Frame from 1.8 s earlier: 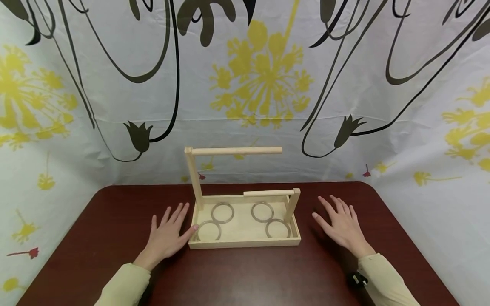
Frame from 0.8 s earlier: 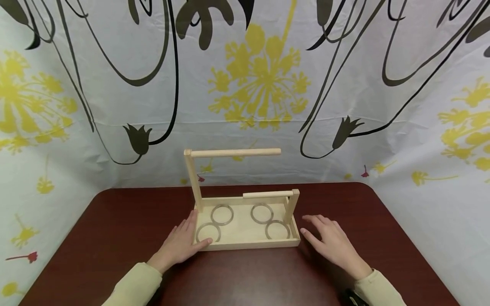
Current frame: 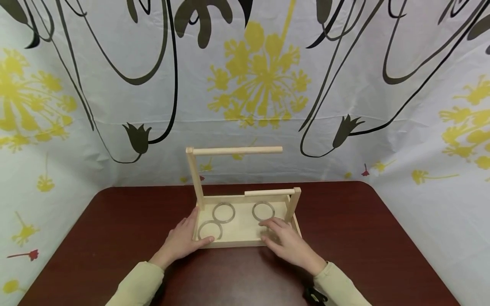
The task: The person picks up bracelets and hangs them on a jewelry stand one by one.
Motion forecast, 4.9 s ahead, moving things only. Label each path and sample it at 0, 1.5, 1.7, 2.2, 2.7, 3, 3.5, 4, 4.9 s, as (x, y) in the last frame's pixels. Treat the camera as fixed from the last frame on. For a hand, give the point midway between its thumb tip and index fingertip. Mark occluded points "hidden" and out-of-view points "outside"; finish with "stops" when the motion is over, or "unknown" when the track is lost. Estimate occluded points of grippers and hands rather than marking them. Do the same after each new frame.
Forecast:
translucent gray bracelet: (224, 212) (224, 212) (224, 212) (224, 212) (227, 220) (228, 221) (232, 224) (233, 227) (233, 232)
right hand: (265, 231) (235, 225) (231, 222) (226, 221) (226, 219) (229, 220) (234, 225) (234, 226) (231, 230)

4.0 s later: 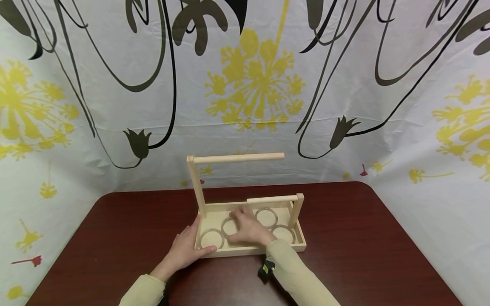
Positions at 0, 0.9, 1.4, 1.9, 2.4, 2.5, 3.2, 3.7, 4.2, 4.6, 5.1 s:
translucent gray bracelet: (232, 228) (231, 232) (232, 236) (237, 239) (239, 235) (241, 233) (253, 217) (259, 213) (253, 207) (246, 204) (250, 203)
right hand: (234, 228) (230, 232) (230, 235) (235, 240) (239, 235) (239, 233) (254, 217) (262, 213) (256, 207) (249, 204) (252, 203)

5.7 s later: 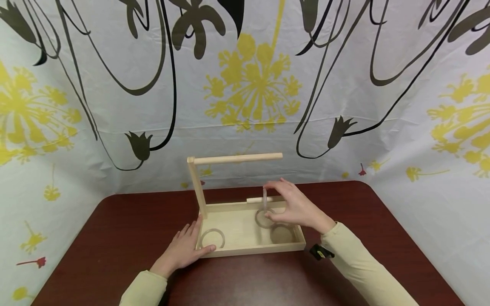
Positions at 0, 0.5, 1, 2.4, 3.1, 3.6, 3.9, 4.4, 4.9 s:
translucent gray bracelet: (265, 201) (278, 201) (283, 202) stops
right hand: (269, 201) (282, 201) (287, 201) (297, 200) (285, 214) (273, 226) (268, 229) (264, 228) (262, 220)

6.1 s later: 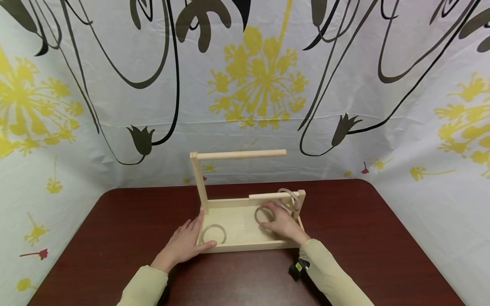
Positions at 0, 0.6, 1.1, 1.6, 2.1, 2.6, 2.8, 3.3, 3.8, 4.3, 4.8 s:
translucent gray bracelet: (265, 216) (255, 221) (250, 225) (245, 226) (239, 222) (232, 221) (229, 220) (233, 207) (244, 200) (255, 200) (263, 200)
right hand: (264, 215) (255, 221) (248, 225) (242, 222) (236, 220) (230, 220) (229, 218) (234, 206) (246, 200) (257, 201) (265, 201)

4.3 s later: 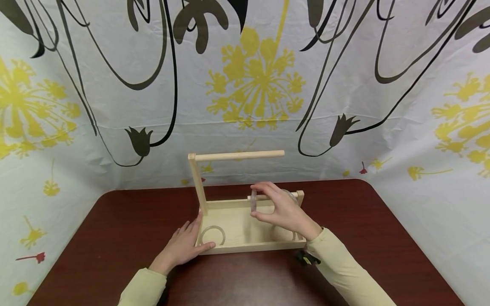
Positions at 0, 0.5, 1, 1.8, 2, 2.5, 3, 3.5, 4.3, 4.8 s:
translucent gray bracelet: (253, 201) (262, 201) (269, 203) stops
right hand: (255, 201) (263, 202) (271, 203) (279, 201) (281, 200) (298, 198) (305, 201) (306, 210) (302, 222) (302, 225)

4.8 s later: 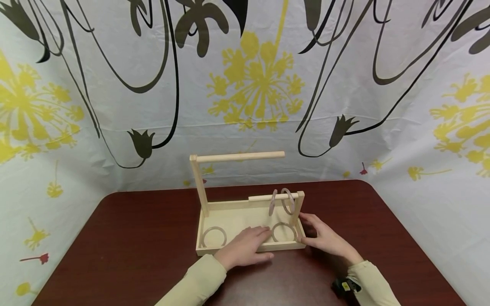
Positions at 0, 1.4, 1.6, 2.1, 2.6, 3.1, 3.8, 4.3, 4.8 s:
translucent gray bracelet: (284, 233) (263, 233) (257, 233) (243, 232) (241, 232) (240, 231) (239, 227) stops
left hand: (277, 243) (259, 242) (254, 242) (239, 240) (242, 232) (243, 229) stops

